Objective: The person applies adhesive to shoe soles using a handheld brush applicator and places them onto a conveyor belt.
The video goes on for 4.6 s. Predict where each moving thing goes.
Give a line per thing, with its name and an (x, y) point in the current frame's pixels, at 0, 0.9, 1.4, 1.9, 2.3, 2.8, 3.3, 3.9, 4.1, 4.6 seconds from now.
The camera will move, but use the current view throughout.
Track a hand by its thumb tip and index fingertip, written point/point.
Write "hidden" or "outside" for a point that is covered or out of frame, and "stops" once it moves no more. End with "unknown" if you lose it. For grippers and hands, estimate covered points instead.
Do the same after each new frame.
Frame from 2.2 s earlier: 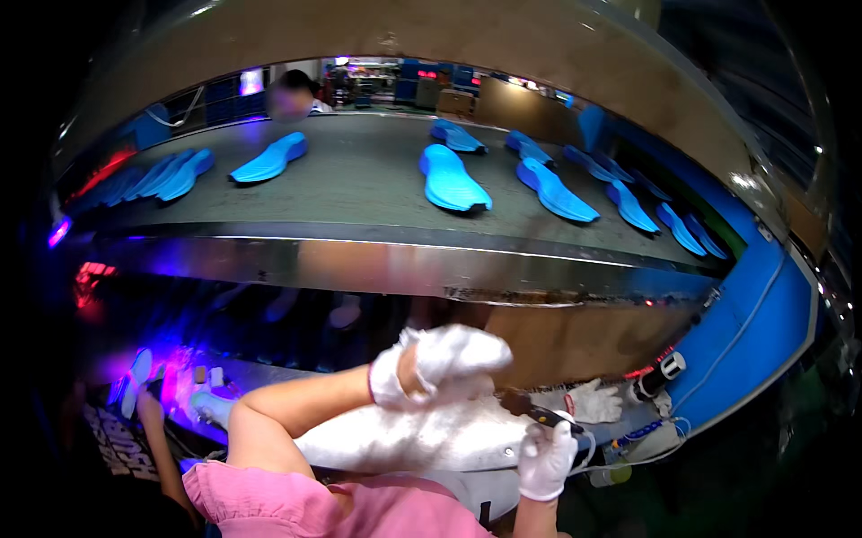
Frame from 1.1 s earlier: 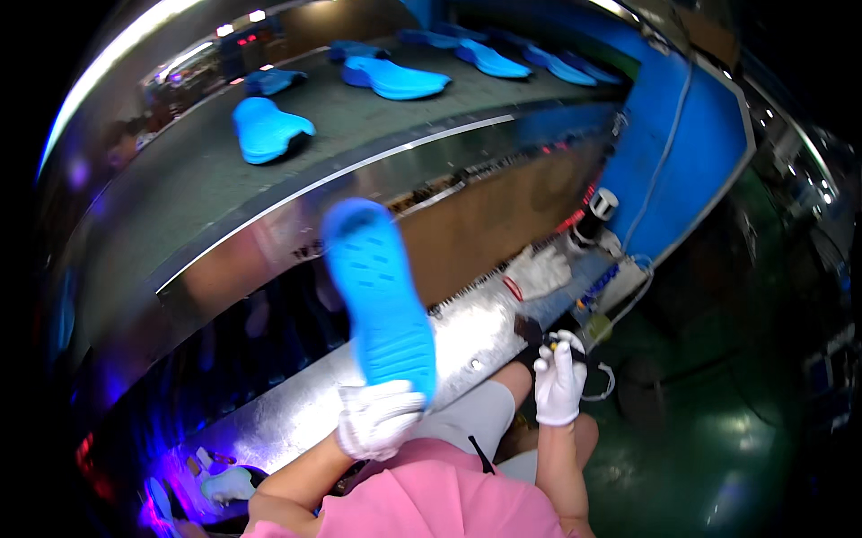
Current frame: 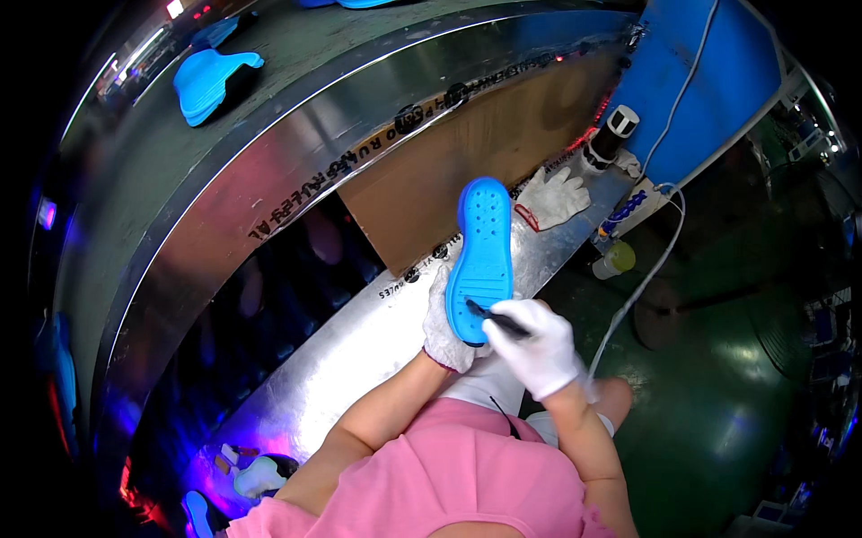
black adhesive brush with hose: (501, 321) (524, 303) (490, 374) (513, 377) (542, 362) (592, 369) (576, 344) (523, 337) (530, 338) (549, 316)
blue shoe sole: (482, 261) (492, 244) (513, 287) (508, 284) (491, 263) (437, 292) (155, 79) stops
left hand: (439, 269)/(487, 262) (434, 237)/(503, 240) (469, 270)/(499, 259) (449, 285)/(469, 248) (445, 300)/(472, 224) (368, 306)/(459, 280) (66, 223)/(65, 215) (441, 314)/(450, 276) (467, 324)/(478, 294) (404, 347)/(411, 324)
right hand: (492, 323)/(499, 310) (501, 335)/(504, 315) (484, 375)/(477, 357) (517, 375)/(490, 360) (535, 354)/(521, 341) (594, 389)/(608, 345) (541, 345)/(548, 325) (504, 348)/(503, 324) (508, 349)/(504, 326) (534, 326)/(527, 322)

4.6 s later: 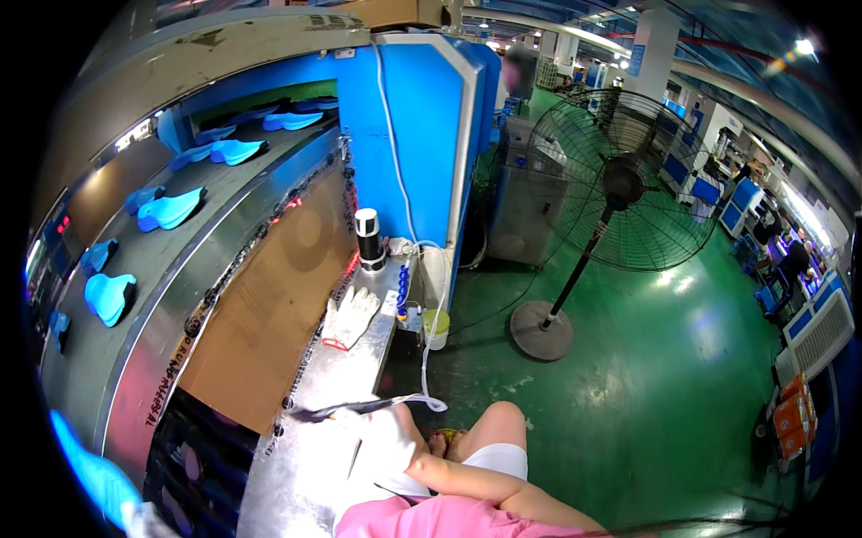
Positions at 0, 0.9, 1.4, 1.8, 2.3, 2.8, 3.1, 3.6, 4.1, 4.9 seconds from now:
black adhesive brush with hose: (350, 408) (329, 412) (323, 395) (315, 448) (312, 430) (314, 449) (321, 448) (328, 441) (307, 438) (354, 422)
blue shoe sole: hidden (321, 416) (318, 408) (298, 396) (311, 383) (340, 400) (342, 399) (317, 398) (305, 382) (88, 352)
left hand: (296, 482)/(290, 464) (291, 429)/(315, 411) (277, 424)/(304, 402) (252, 411)/(298, 385) (251, 383)/(301, 375) (292, 408)/(295, 383) (301, 392)/(313, 374) (267, 380)/(284, 368) (245, 387)/(291, 373) (212, 269)/(193, 259)
right hand: (342, 420)/(338, 420) (318, 421)/(324, 415) (312, 419)/(309, 408) (307, 445)/(305, 436) (313, 447)/(305, 439) (316, 461)/(301, 453) (324, 458)/(308, 449) (337, 447)/(313, 442) (313, 444)/(296, 433) (347, 432)/(350, 409)

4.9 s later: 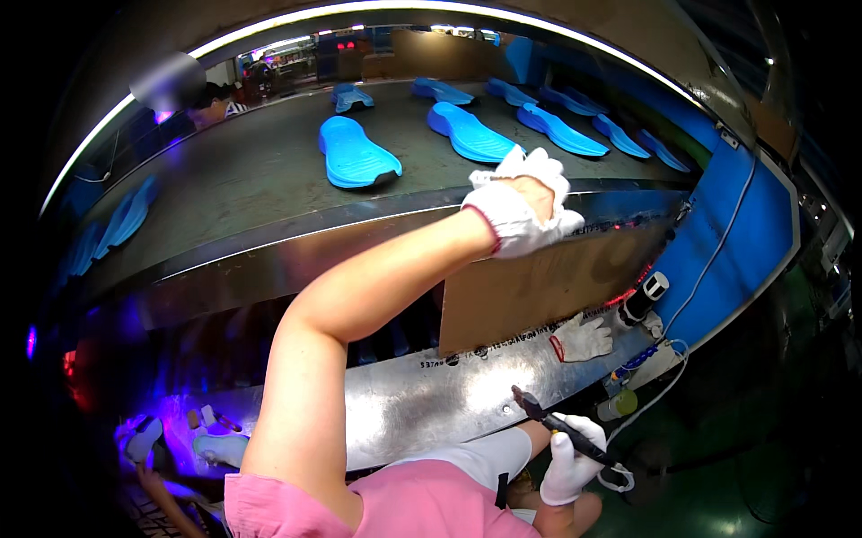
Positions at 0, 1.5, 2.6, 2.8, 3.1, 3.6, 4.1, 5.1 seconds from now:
black adhesive brush with hose: (566, 430) (589, 405) (532, 396) (528, 413) (525, 420) (496, 443) (510, 444) (535, 436)
blue shoe sole: hidden (269, 212) (517, 382) (509, 373) (514, 364) (537, 398) (525, 388) (501, 367)
left hand: (570, 221)/(549, 192) (300, 322)/(289, 307) (488, 363)/(520, 372) (481, 358)/(528, 378) (484, 340)/(534, 357) (515, 363)/(533, 370) (489, 390)/(526, 361) (461, 343)/(503, 358)
right hand: (555, 433)/(570, 419) (590, 404)/(596, 393) (526, 397)/(534, 391) (518, 408)/(528, 397) (512, 418)/(522, 408) (492, 440)/(494, 424) (516, 441)/(510, 423) (518, 437)/(529, 422)

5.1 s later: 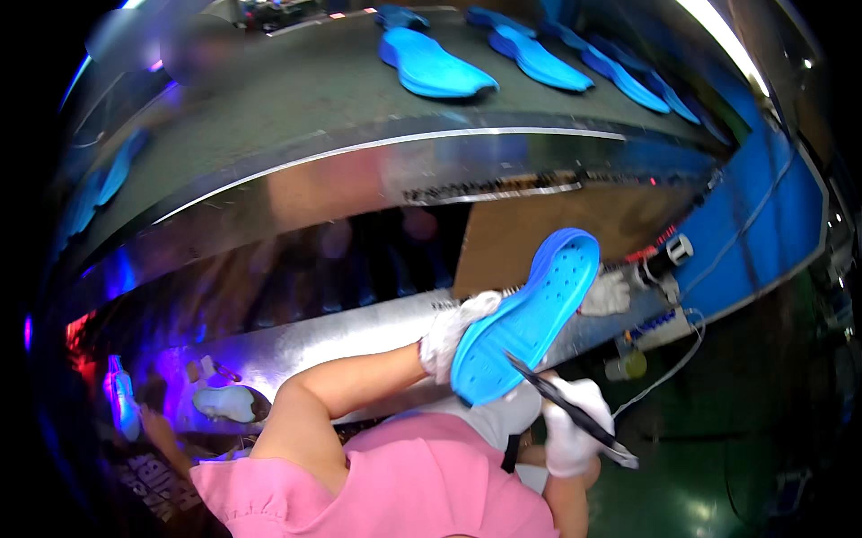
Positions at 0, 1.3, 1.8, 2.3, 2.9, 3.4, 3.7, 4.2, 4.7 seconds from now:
black adhesive brush with hose: (563, 402) (548, 389) (579, 378) (571, 366) (524, 358) (558, 354) (544, 364) (533, 385) (541, 402)
blue shoe sole: (527, 317) (379, 18) stops
blue shoe sole: hidden hidden (347, 186) (464, 318) (510, 322) (518, 322) (533, 318) (535, 346) (530, 335)
right hand: (544, 402)/(559, 386) (531, 390)/(540, 374) (569, 374)/(574, 364) (568, 365)/(567, 359) (521, 358)/(528, 352) (547, 353)/(557, 346) (536, 370)/(549, 358) (514, 383)/(523, 368) (527, 391)/(531, 377)

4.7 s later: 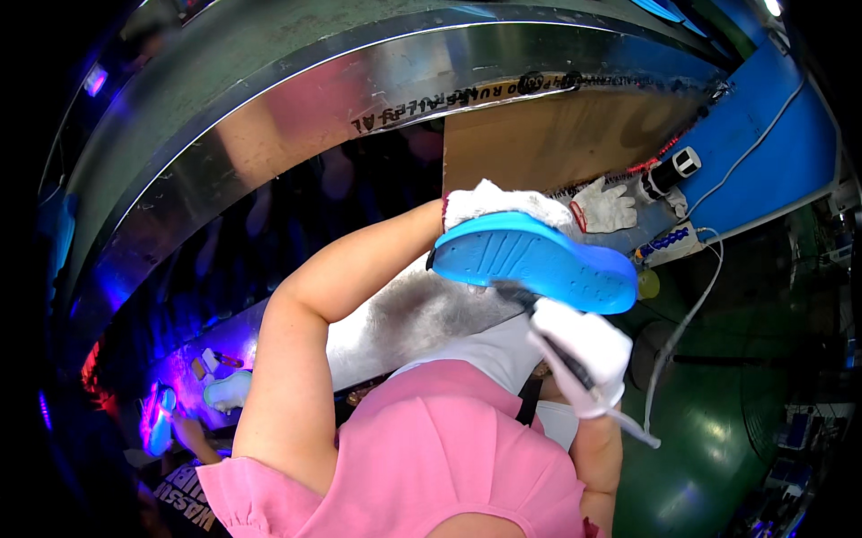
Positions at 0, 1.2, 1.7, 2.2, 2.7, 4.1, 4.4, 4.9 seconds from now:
black adhesive brush with hose: (555, 346) (595, 313) (585, 324) (582, 276) (575, 252) (592, 292) (636, 301) (577, 274)
blue shoe sole: (533, 264) outside stops
blue shoe sole: hidden hidden hidden hidden hidden (79, 197) (375, 86) (514, 251)
left hand: (538, 230)/(561, 233) (155, 76)/(206, 43) outside outside outside (85, 186)/(83, 188) (407, 292)/(418, 256) (499, 282)/(495, 275)
right hand: (538, 333)/(540, 318) (580, 323)/(596, 303) (569, 331)/(586, 310) (564, 282)/(576, 264) (559, 254)/(570, 238) (578, 292)/(586, 275) (635, 297)/(639, 286) (576, 266)/(575, 264)

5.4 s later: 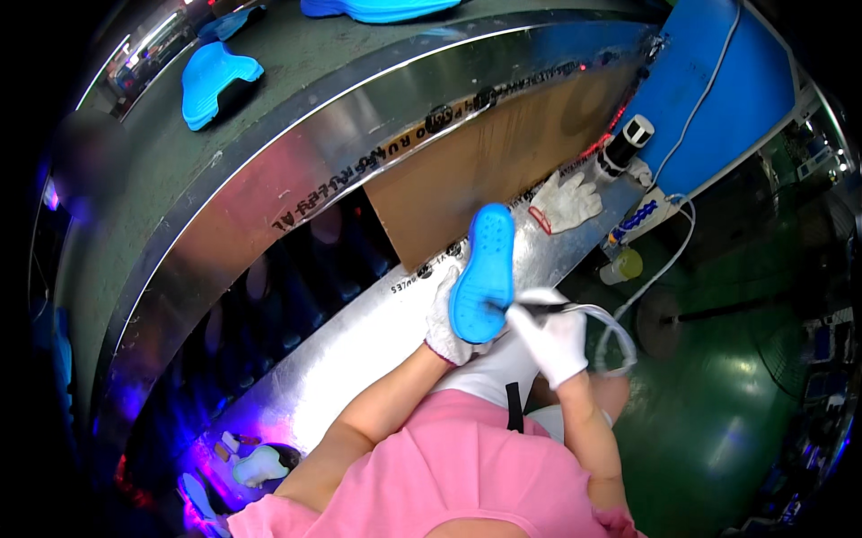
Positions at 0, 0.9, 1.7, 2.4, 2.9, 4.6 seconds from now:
black adhesive brush with hose: (536, 308) (506, 330) (513, 356) (550, 350) (566, 366) (525, 339)
blue shoe sole: (483, 273) (492, 246) (517, 288) (497, 268) (480, 276) (180, 52)
left hand: (458, 267)/(502, 272) (446, 227)/(512, 243) (497, 257)/(510, 262) (468, 242)/(495, 241) (409, 259)/(490, 260) unknown
right hand: (515, 304)/(521, 294) (499, 347)/(497, 333) (514, 360)/(500, 346) (544, 356)/(534, 341) (532, 370)/(547, 347) (505, 349)/(509, 329)

